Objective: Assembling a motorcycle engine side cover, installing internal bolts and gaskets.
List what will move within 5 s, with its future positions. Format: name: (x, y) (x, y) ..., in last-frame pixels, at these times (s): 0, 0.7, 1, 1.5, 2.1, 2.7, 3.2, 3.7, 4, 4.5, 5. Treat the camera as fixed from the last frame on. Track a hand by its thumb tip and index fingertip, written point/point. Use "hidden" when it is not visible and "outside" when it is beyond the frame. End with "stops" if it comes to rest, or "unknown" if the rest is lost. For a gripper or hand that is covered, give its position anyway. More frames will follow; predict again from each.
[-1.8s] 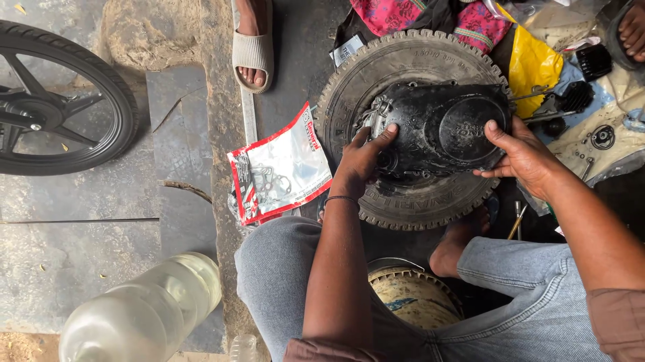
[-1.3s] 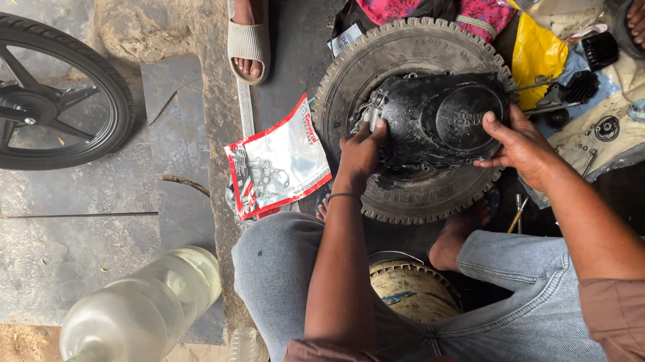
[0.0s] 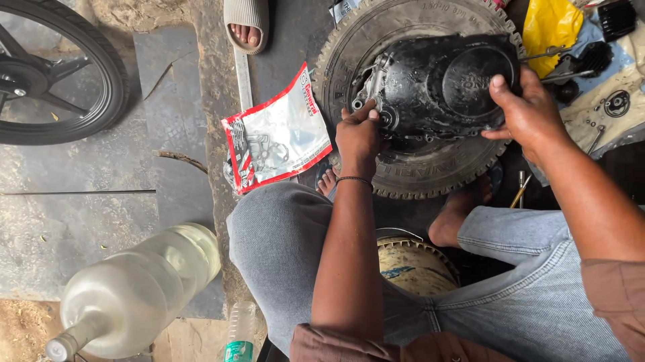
black engine side cover: (446, 87) (446, 92) (443, 91) (447, 89) (447, 84) (436, 88) (439, 80) (447, 80) (432, 76) stops
left hand: (374, 110)/(374, 101) (375, 111)/(369, 104) (374, 111)/(370, 104) (376, 108)/(359, 115) (380, 104)/(357, 110) (376, 114)/(356, 122) (408, 115)/(368, 126) (407, 115)/(368, 124) (408, 116)/(371, 124) (409, 113)/(372, 119) (410, 111)/(373, 117)
right hand: (493, 79)/(500, 66) (485, 86)/(495, 79) (484, 85)/(496, 79) (489, 82)/(500, 72) (494, 78)/(504, 76) (482, 79)/(526, 50) (491, 59)/(513, 42) (496, 56)/(518, 45) (469, 51)/(497, 17) (481, 35)/(501, 19) (485, 34)/(501, 28)

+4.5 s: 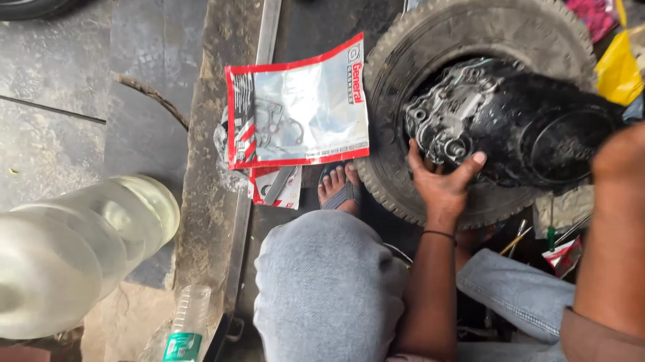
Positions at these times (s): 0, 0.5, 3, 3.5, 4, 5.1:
yellow-handled hammer: hidden hidden hidden (541, 154) (544, 135) (619, 206)
left hand: (478, 158)/(415, 143) (477, 154)/(414, 140) (465, 140)/(425, 113) (451, 131)/(409, 103) (456, 131)/(415, 102) (453, 143)/(418, 112)
right hand: (595, 95)/(614, 81) (596, 93)/(602, 89) (638, 283)/outside (529, 168)/(543, 150) (530, 149)/(552, 141) (607, 202)/(601, 202)

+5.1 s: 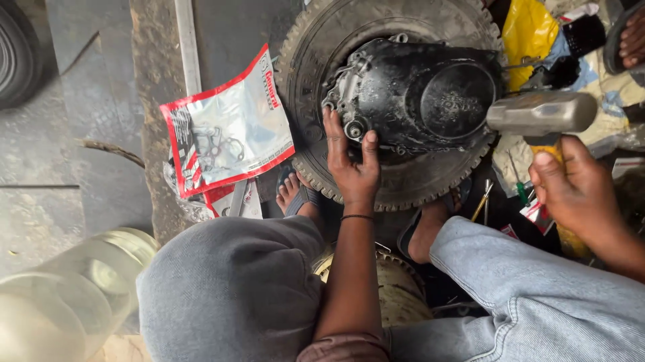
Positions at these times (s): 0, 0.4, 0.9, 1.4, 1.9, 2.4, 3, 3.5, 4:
yellow-handled hammer: (549, 158) (545, 155) (538, 151) (549, 147) (484, 121) (502, 106) (551, 126) (553, 144) (544, 146)
left hand: (370, 131)/(331, 109) (364, 132)/(326, 110) (367, 128)/(328, 106) (367, 126)/(308, 114) (379, 123)/(322, 128) (380, 124)/(327, 120) (380, 126)/(328, 125) (378, 126)/(324, 132) (380, 126)/(322, 132)
right hand: (535, 157)/(535, 157) (562, 141)/(529, 151) (544, 137)/(514, 150) (556, 140)/(529, 144) (459, 129)/(473, 107) (481, 111)/(496, 98) (533, 133)/(548, 117) (537, 148)/(549, 132) (531, 149)/(548, 136)

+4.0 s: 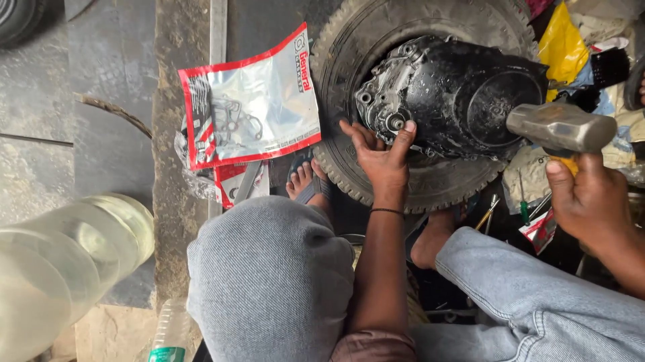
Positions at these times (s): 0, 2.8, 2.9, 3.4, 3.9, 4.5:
yellow-handled hammer: (566, 166) outside outside outside outside outside
left hand: (409, 126)/(343, 123) (415, 113)/(352, 116) (415, 112)/(352, 115) (417, 106)/(356, 114) (416, 109)/(353, 117) (423, 112)/(353, 128)
right hand: (554, 167)/(571, 156) outside outside outside outside (633, 85)/(642, 86)

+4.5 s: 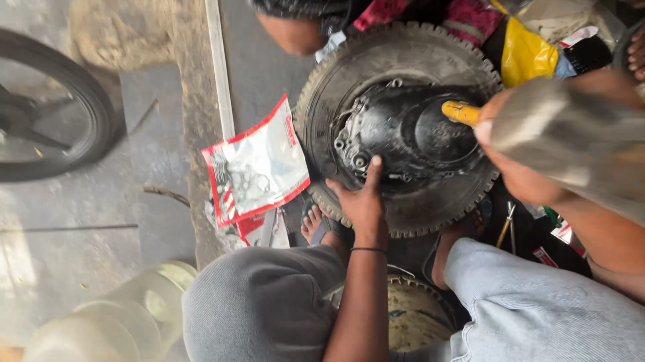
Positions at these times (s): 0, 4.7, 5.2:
left hand: (376, 160)/(333, 179) (325, 92)/(296, 62) (333, 94)/(305, 71)
right hand: (496, 128)/(505, 127) (543, 361)/(521, 338) unknown

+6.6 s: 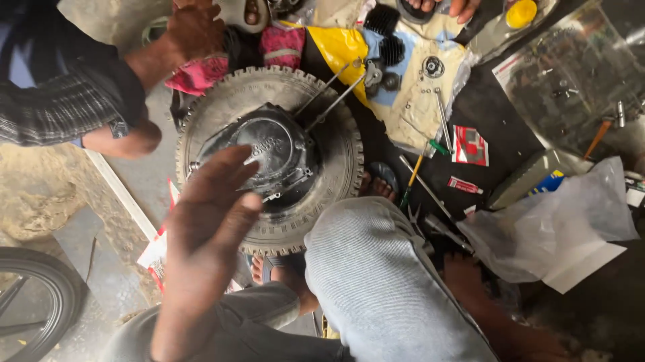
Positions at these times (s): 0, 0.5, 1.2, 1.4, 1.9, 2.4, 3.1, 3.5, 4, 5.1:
left hand: (258, 199)/(239, 150) (571, 280)/(493, 214) (226, 245)/(194, 209) (199, 240)/(185, 218) (209, 234)/(193, 211) (217, 236)/(199, 215) (212, 237)/(193, 211) (211, 246)/(192, 218) (214, 251)/(194, 221) (224, 251)/(207, 220)
right hand: (443, 268)/(450, 259) (476, 237)/(465, 238) (461, 160)/(451, 160) (480, 125)/(462, 125) (469, 119)/(450, 121) (420, 87)/(398, 100) (442, 144)/(423, 148) (489, 142)/(454, 135) (480, 130)/(449, 127) (489, 173)/(462, 185)

